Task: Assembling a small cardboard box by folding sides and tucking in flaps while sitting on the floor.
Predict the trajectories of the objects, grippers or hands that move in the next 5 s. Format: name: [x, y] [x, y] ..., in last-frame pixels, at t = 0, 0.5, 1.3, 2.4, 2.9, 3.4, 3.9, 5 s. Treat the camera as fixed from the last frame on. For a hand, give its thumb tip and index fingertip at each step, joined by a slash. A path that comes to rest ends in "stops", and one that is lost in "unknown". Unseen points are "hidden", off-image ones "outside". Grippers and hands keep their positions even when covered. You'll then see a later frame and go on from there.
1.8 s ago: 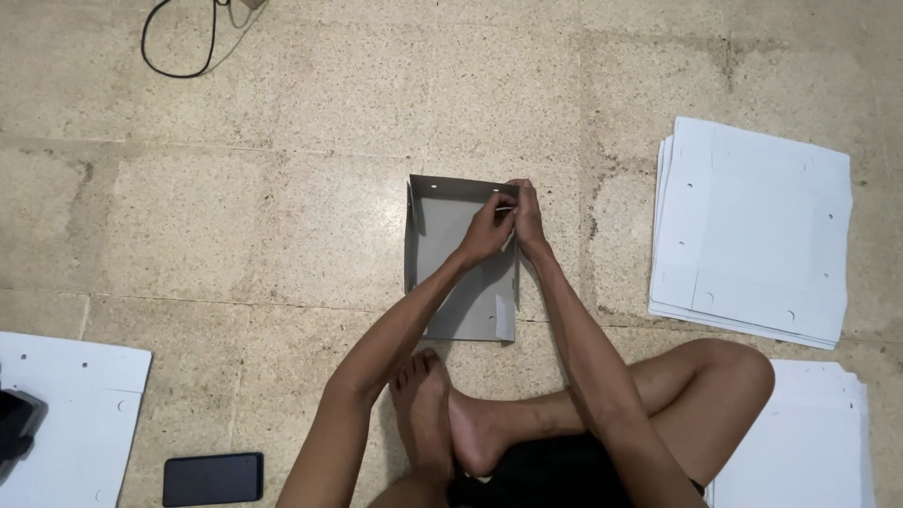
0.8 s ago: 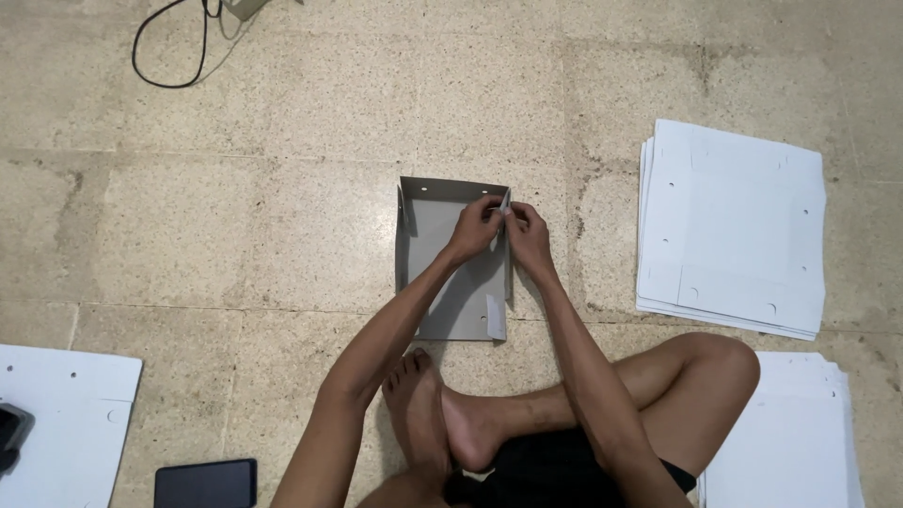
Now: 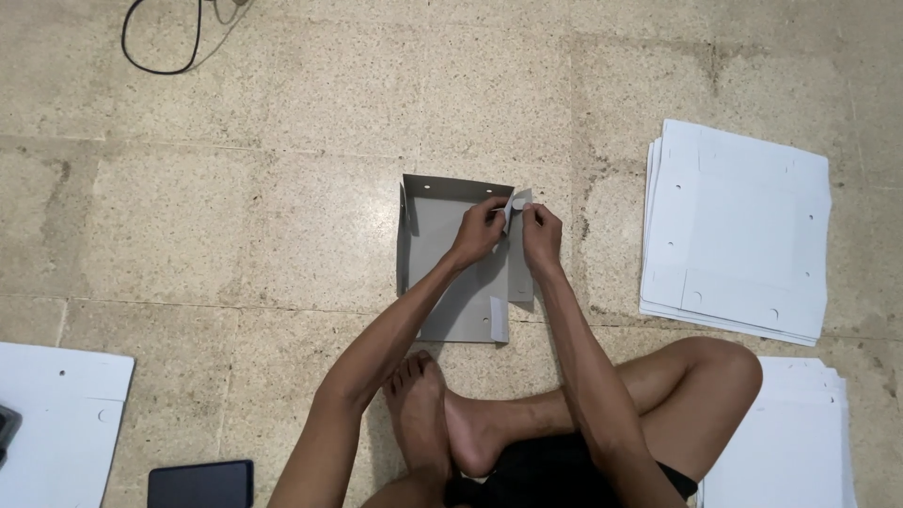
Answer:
small gray cardboard box: [457, 260] [455, 260] [454, 264] [454, 262] [454, 255] [442, 224] [463, 215] [485, 244]
left hand: [501, 215]/[511, 201] [503, 216]/[513, 198] [508, 223]/[513, 197] [511, 219]/[511, 198] [522, 217]/[520, 200] [515, 221]/[515, 233] [498, 275]/[500, 277] [441, 292]/[432, 272]
right hand: [531, 205]/[517, 211] [527, 206]/[515, 213] [522, 211]/[516, 210] [510, 207]/[509, 200] [534, 200]/[516, 200] [543, 233]/[531, 232] [562, 275]/[551, 272] [550, 293]/[542, 291]

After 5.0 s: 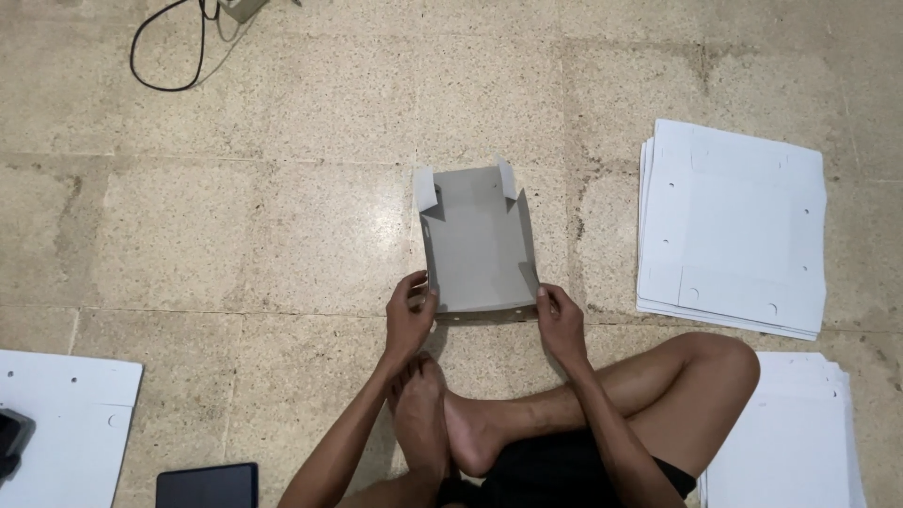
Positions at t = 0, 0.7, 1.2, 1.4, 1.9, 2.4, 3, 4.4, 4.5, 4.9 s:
left hand: [435, 290]/[426, 272] [469, 294]/[457, 280] [535, 319]/[535, 298] [540, 313]/[539, 301] [528, 307]/[533, 291] [531, 301]/[533, 289] [528, 302]/[531, 288] [525, 312]/[532, 286] [524, 314]/[530, 284] [479, 288]/[472, 260]
right hand: [542, 288]/[535, 288] [543, 291]/[536, 288] [543, 291]/[536, 288] [545, 290]/[536, 287] [546, 290]/[535, 294] [550, 289]/[538, 304] [546, 290]/[538, 304] [536, 293]/[529, 302] [533, 293]/[526, 302] [523, 291]/[529, 305]

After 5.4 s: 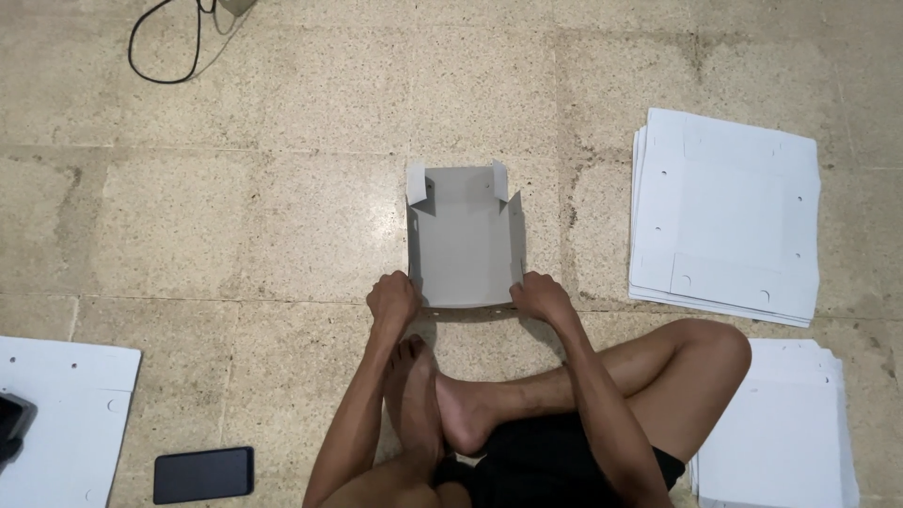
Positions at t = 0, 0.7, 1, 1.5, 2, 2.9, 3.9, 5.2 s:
small gray cardboard box: [464, 241] [465, 243] [465, 244] [465, 246] [465, 245] [466, 247] [466, 245] [470, 259]
left hand: [406, 285]/[405, 295] [403, 287]/[403, 294] [405, 287]/[403, 294] [411, 297]/[402, 304] [409, 300]/[403, 303] [412, 304]/[407, 305] [416, 282]/[404, 307] [416, 194]/[416, 197]
right hand: [520, 287]/[526, 298] [518, 293]/[530, 290] [516, 293]/[533, 291] [515, 294]/[530, 300] [520, 295]/[532, 293] [524, 296]/[531, 301] [519, 288]/[531, 299] [504, 197]/[506, 181]

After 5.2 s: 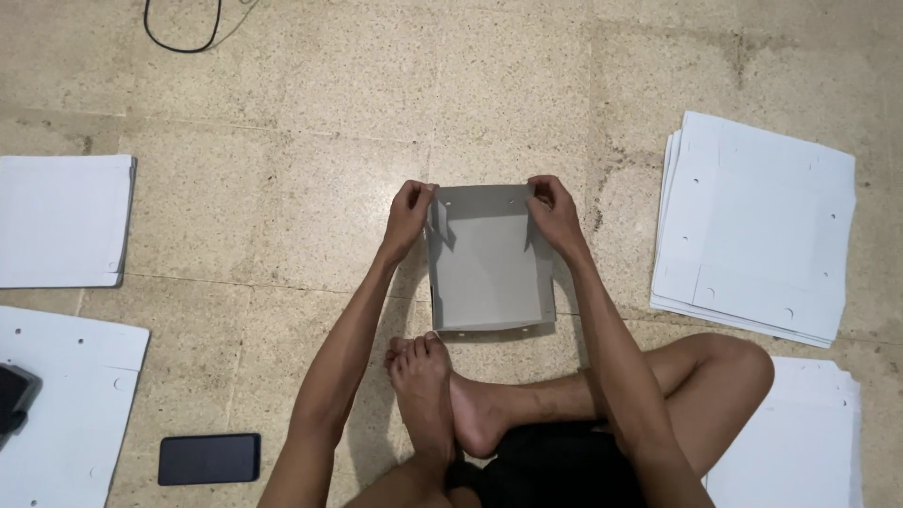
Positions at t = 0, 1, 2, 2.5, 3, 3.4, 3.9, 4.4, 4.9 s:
small gray cardboard box: [488, 261] [488, 274] stops
left hand: [435, 189]/[435, 192] [431, 235]/[442, 212] stops
right hand: [528, 199]/[531, 181] [534, 234]/[523, 200] [537, 234]/[532, 249] [538, 232]/[537, 244] [537, 231]/[539, 211] [539, 238]/[537, 227] [538, 239]/[538, 235] [539, 234]/[536, 227] [540, 233]/[537, 224]

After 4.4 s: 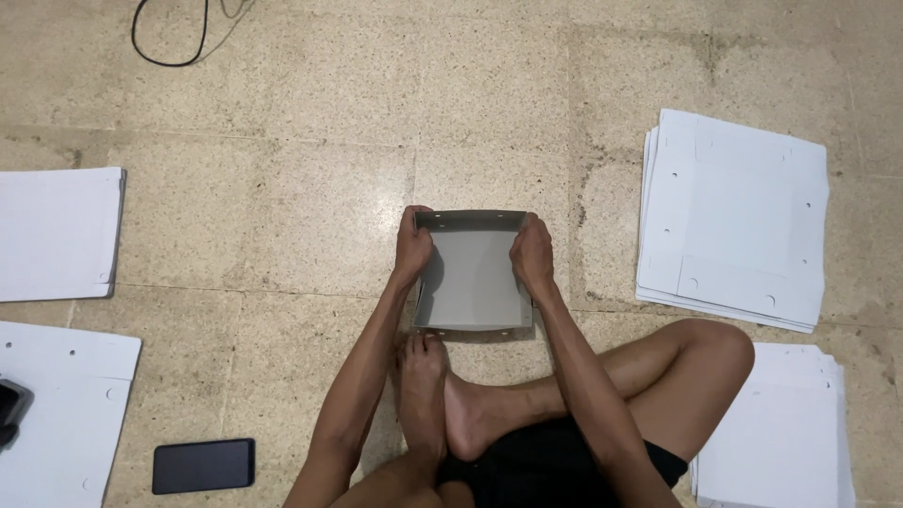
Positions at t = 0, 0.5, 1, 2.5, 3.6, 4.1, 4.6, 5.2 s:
left hand: [423, 232]/[431, 209] [422, 233]/[430, 210] [423, 234]/[431, 212] [423, 233]/[432, 209] [449, 223]/[452, 196] [535, 227]/[523, 224] [535, 227]/[526, 221] [526, 225]/[527, 218]
right hand: [525, 230]/[523, 224] [526, 228]/[523, 221] [513, 367]/[518, 385] [521, 336]/[513, 350] [528, 239]/[537, 208] [527, 243]/[526, 201] [520, 241]/[529, 200] [547, 226]/[535, 232]

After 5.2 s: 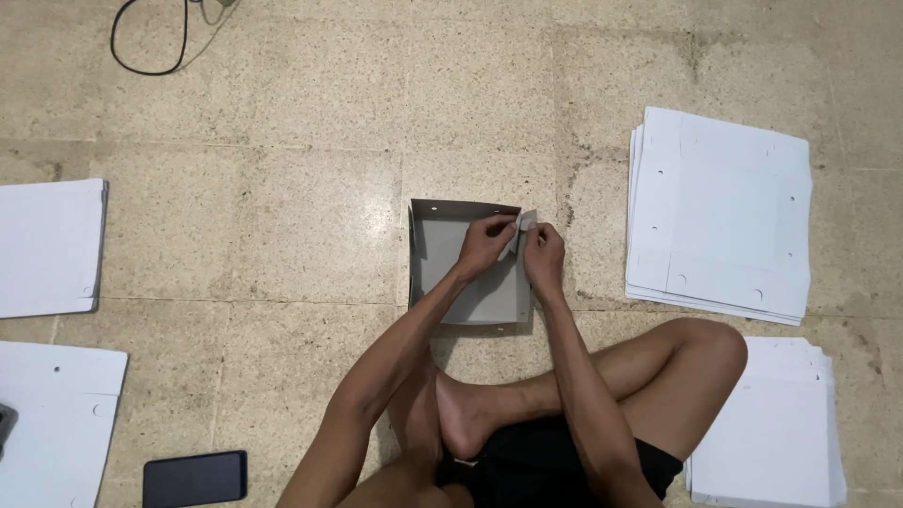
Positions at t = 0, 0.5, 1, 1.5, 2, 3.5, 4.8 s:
small gray cardboard box: [470, 267] [469, 267] [466, 271] [460, 269] [459, 269] [460, 267] [469, 224]
left hand: [516, 225]/[517, 218] [513, 227]/[517, 221] [514, 231]/[517, 220] [514, 239]/[516, 216] [511, 240]/[516, 222] [500, 244]/[508, 235] [424, 282]/[439, 271]
right hand: [537, 225]/[526, 232] [537, 225]/[525, 237] [531, 226]/[519, 232] [525, 230]/[517, 232] [517, 228]/[514, 228] [502, 209]/[514, 200] [470, 307]/[473, 301]

